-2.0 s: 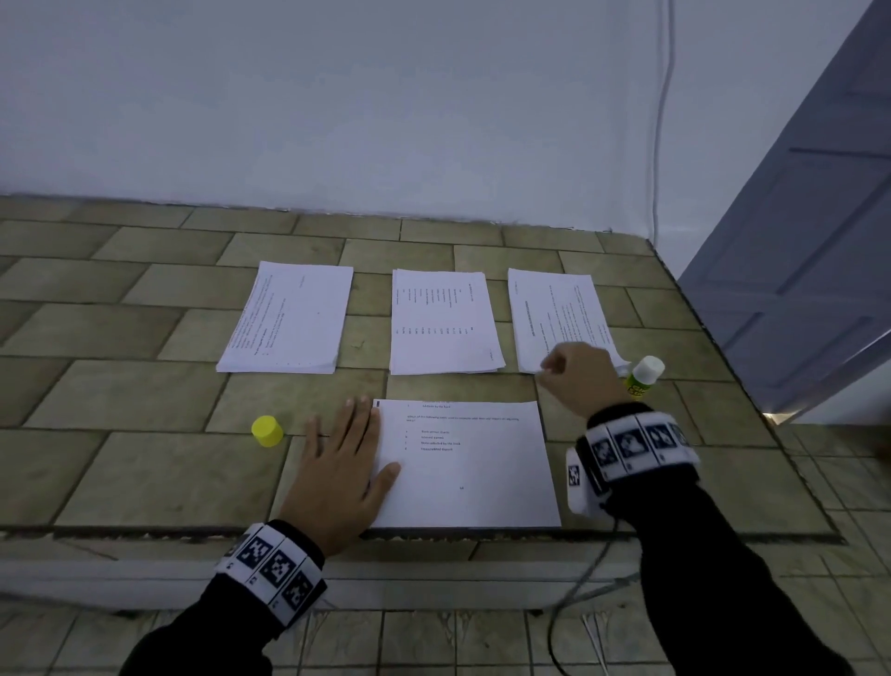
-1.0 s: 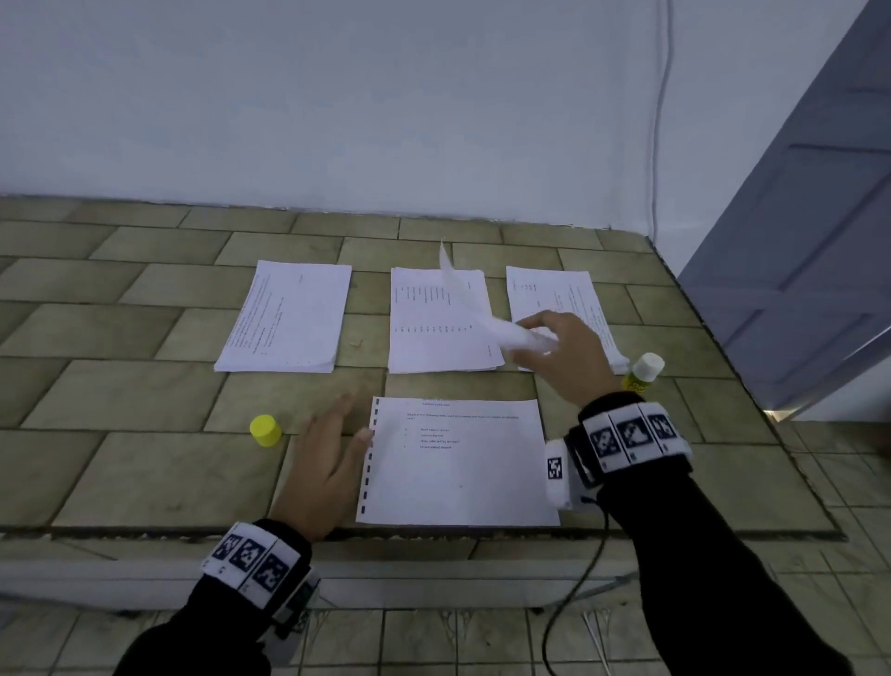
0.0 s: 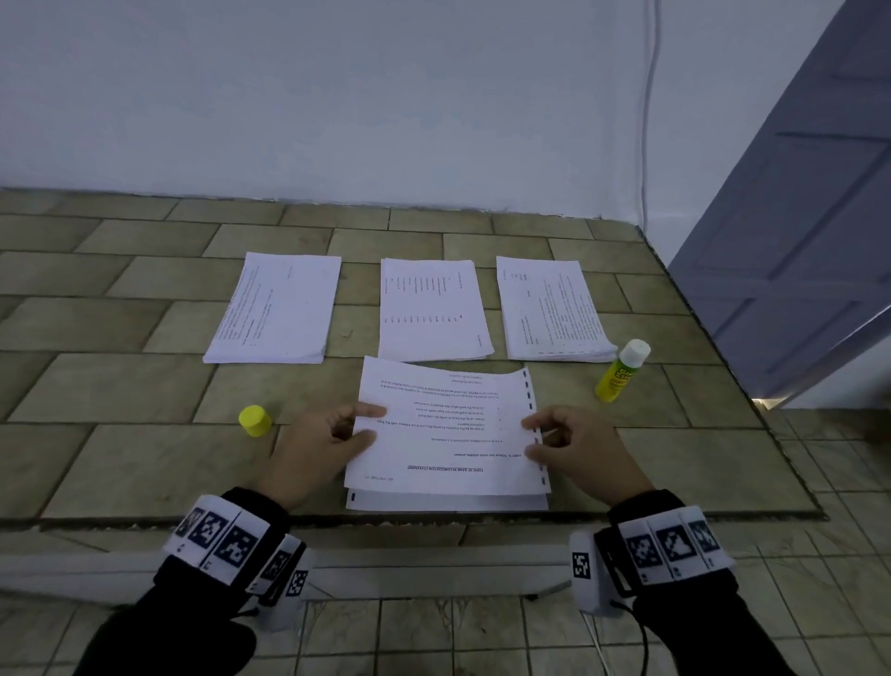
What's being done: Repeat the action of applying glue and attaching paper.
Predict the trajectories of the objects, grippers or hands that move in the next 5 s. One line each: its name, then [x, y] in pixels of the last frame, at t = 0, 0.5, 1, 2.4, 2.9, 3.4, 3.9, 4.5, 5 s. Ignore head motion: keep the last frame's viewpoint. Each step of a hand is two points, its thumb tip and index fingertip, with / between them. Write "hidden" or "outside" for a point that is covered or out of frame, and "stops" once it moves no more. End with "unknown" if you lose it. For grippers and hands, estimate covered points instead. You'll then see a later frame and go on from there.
printed sheet with bold heading: [447, 428] [446, 443] stops
left hand: [370, 429]/[385, 409] [376, 452]/[384, 431] [377, 453]/[383, 431] [375, 453]/[377, 416] [392, 436]/[384, 406] [390, 436]/[378, 411] [393, 433]/[375, 397] [402, 422]/[394, 409] [392, 419]/[387, 395]
right hand: [525, 444]/[522, 422] [524, 465]/[517, 434] [525, 472]/[522, 437] [524, 482]/[516, 436] [488, 450]/[486, 414] [474, 430]/[492, 387] [404, 437]/[424, 415] stops

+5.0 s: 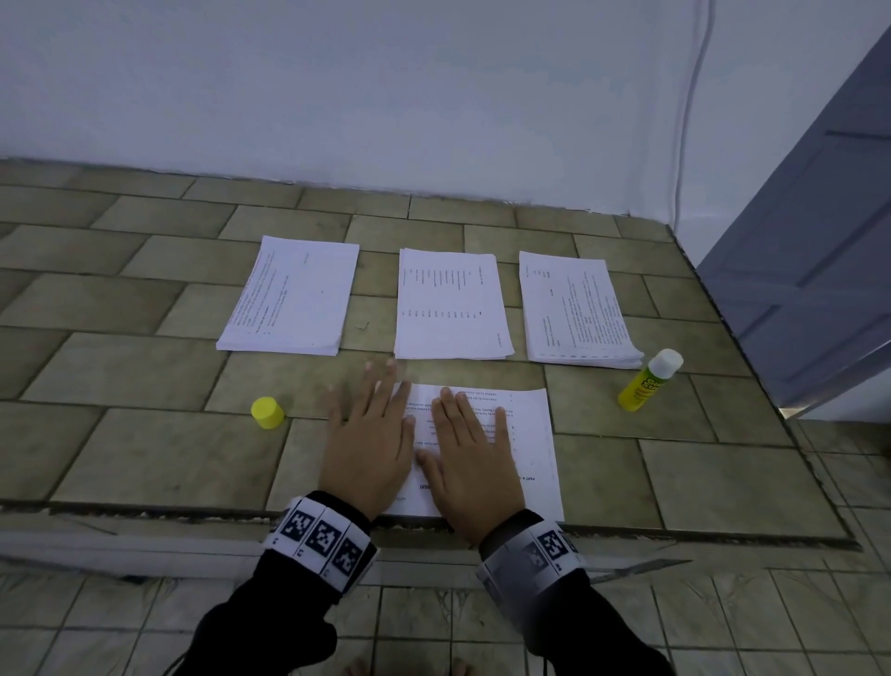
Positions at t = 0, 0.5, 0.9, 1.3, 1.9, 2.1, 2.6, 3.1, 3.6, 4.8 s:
printed sheet with bold heading: [462, 450] [462, 450] [462, 450] [462, 450] [469, 462] [471, 463] [496, 345] [454, 301] stops
left hand: [407, 418]/[402, 392] [403, 426]/[393, 390] [404, 427]/[393, 392] [408, 427]/[392, 395] [421, 423]/[391, 387] [418, 424]/[391, 378] [412, 423]/[379, 372] [413, 422]/[384, 372] [413, 417]/[393, 394] [338, 300]/[289, 330]
right hand: [422, 437]/[438, 420] [498, 434]/[519, 391] [422, 441]/[434, 420] [517, 421]/[538, 387] [536, 403]/[543, 411] [542, 413]/[541, 407] [590, 320]/[586, 308] [503, 322]/[505, 313] [497, 324]/[501, 320] [638, 382]/[654, 372]

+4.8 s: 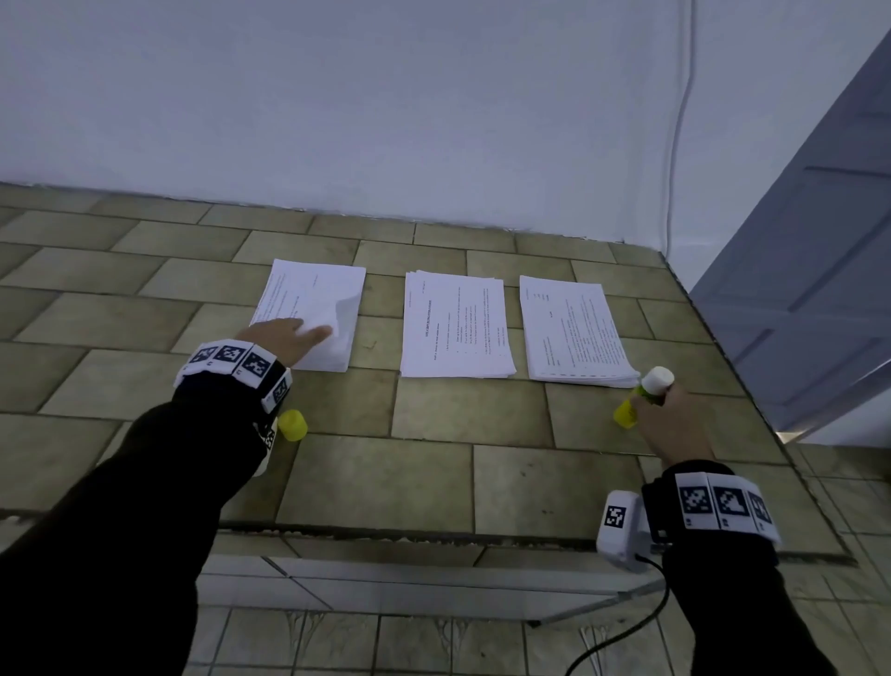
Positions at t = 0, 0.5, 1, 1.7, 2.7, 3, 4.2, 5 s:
yellow glue stick: [642, 397] [631, 397] [614, 402] [550, 388] [406, 374] [486, 381] [505, 412] [397, 465]
punched sheet with printed paragraphs: [309, 309] [308, 260] [476, 406] [471, 462] stops
left hand: [348, 319]/[299, 348] [317, 273]/[287, 298] [434, 451]/[439, 397] [422, 481]/[408, 406] [417, 462]/[390, 403] [414, 462]/[389, 404] [418, 474]/[388, 401] [385, 464]/[381, 418]
right hand: [635, 399]/[650, 391] [625, 406]/[639, 383] [606, 416]/[613, 384] [548, 396]/[554, 381] [399, 387]/[411, 366] [477, 391]/[488, 378] [489, 411]/[512, 430] [386, 482]/[393, 467]

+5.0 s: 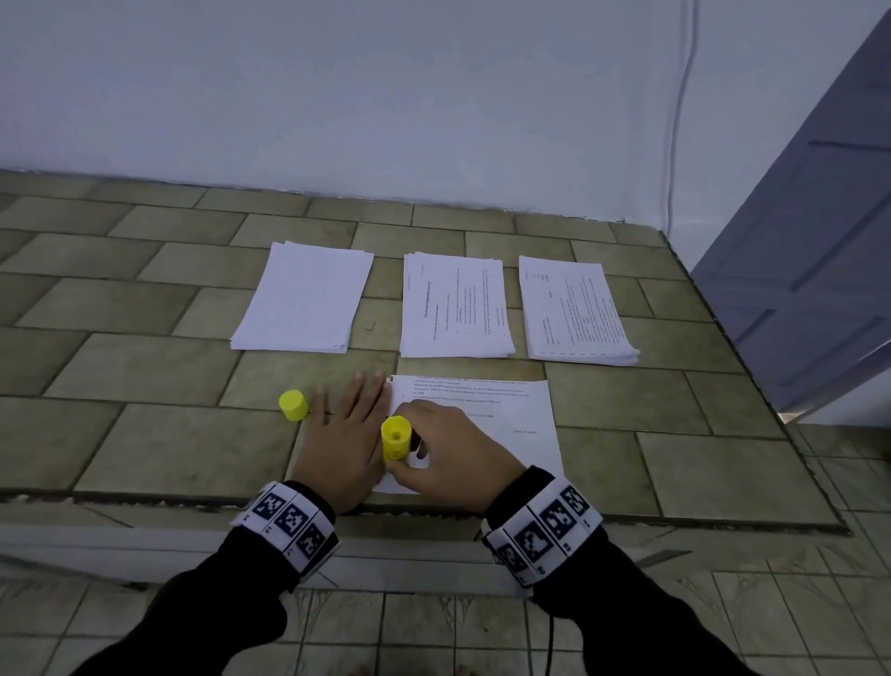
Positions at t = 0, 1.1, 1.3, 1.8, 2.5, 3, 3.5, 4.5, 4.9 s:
yellow glue stick: [397, 440] [411, 448] [399, 425] [431, 363] [476, 386] [523, 408] [549, 398] [619, 364] [637, 360]
left hand: [386, 442]/[382, 398] [387, 430]/[385, 397] [386, 430]/[386, 399] [390, 430]/[387, 395] [423, 453]/[388, 384] [423, 453]/[388, 382] [423, 454]/[387, 379] [413, 435]/[387, 387] [390, 419]/[382, 383]
right hand: [387, 458]/[393, 443] [400, 463]/[405, 441] [395, 444]/[401, 425] [430, 381]/[438, 373] [468, 406]/[476, 396] [510, 424]/[511, 405] [536, 421]/[538, 402] [611, 378]/[626, 359] [614, 379]/[645, 381]

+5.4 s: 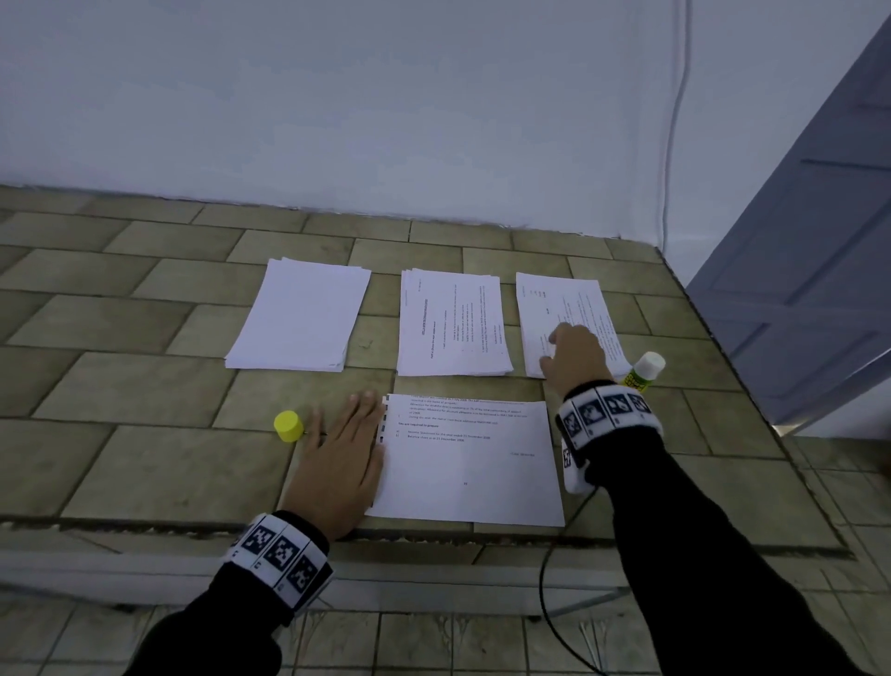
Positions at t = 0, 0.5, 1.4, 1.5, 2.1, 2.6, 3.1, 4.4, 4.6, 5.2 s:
punched sheet with dense text: [568, 315] [566, 320] [459, 419] [460, 425] [468, 457] stops
left hand: [378, 443]/[379, 398] [377, 443]/[381, 400] [383, 427]/[396, 403] [387, 431]/[401, 407] [395, 453]/[402, 433] [396, 458]/[401, 437] [396, 461]/[399, 437] [404, 442]/[397, 406] stops
right hand: [546, 357]/[553, 345] [545, 348]/[565, 344] [527, 463]/[519, 416] [538, 451]/[538, 418] [541, 470]/[540, 444] [543, 477]/[540, 450] [543, 476]/[539, 449] [519, 435]/[536, 398] [454, 439]/[472, 405] [521, 443]/[536, 400]

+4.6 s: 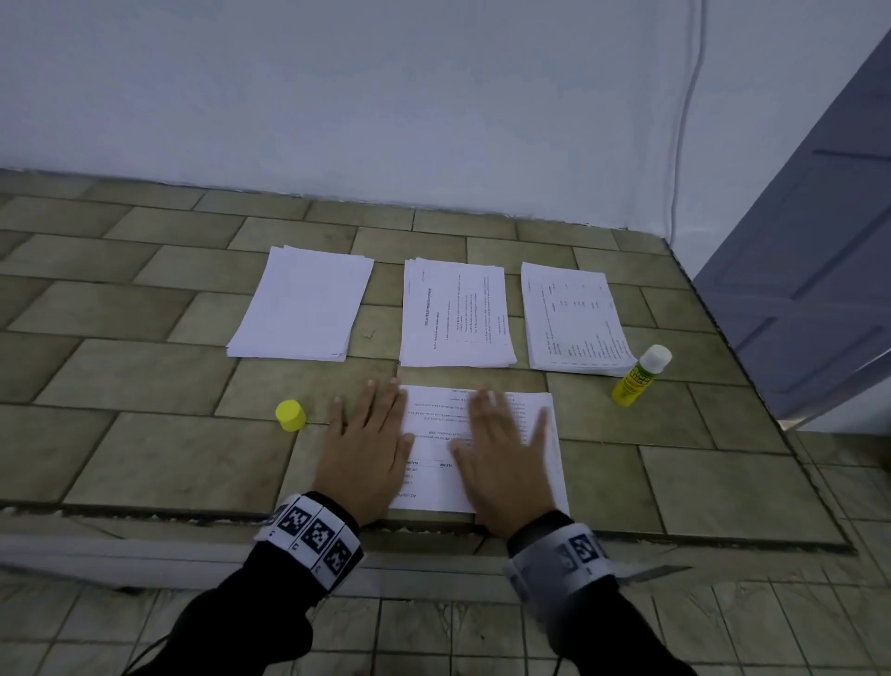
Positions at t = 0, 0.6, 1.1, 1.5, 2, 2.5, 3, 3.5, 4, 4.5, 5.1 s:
punched sheet with dense text: [464, 446] [464, 446] [464, 446] [476, 448] [468, 302] [455, 313] stops
blank white sheet: [303, 304] [303, 304] [303, 304] [303, 304] [303, 304] [303, 304] [303, 304] [303, 304] [303, 304] [307, 300] [330, 257]
left hand: [409, 433]/[399, 398] [408, 433]/[398, 403] [421, 431]/[394, 401] [425, 439]/[398, 386] [426, 437]/[389, 377] [425, 435]/[391, 380] [411, 416]/[399, 383] [323, 310]/[288, 294] [326, 347]/[300, 314] [329, 343]/[302, 314] [340, 276]/[315, 268]
right hand: [457, 431]/[475, 397] [524, 436]/[539, 392] [526, 414]/[527, 379] [536, 384]/[535, 387] [540, 316]/[543, 303] [497, 346]/[499, 335] [509, 321]/[511, 312] [617, 350]/[691, 325] [629, 375]/[651, 367] [627, 373]/[647, 366] [624, 370]/[646, 362]

